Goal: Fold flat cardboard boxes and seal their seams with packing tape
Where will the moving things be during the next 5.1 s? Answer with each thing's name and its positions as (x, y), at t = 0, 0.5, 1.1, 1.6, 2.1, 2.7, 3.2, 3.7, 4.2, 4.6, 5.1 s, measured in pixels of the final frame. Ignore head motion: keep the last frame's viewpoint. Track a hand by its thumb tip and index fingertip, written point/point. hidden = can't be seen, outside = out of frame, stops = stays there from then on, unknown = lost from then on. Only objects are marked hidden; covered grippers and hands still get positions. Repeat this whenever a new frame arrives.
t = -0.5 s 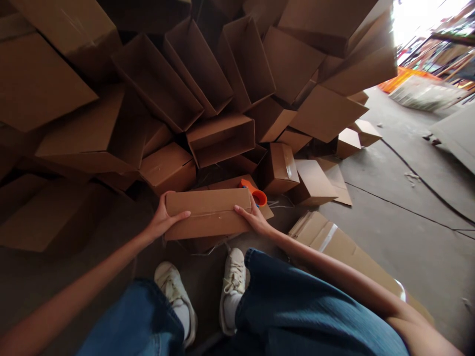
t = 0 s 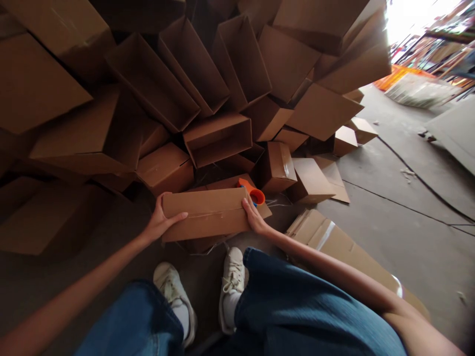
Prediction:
right hand: (244, 197)/(241, 186) (240, 202)/(234, 195) (240, 201)/(232, 197) (240, 201)/(232, 196) (239, 200)/(229, 200) (237, 201)/(233, 204) (229, 207)/(242, 169) (221, 211)/(233, 173) (215, 213)/(226, 172) (209, 215)/(217, 173) (196, 221)/(201, 189)

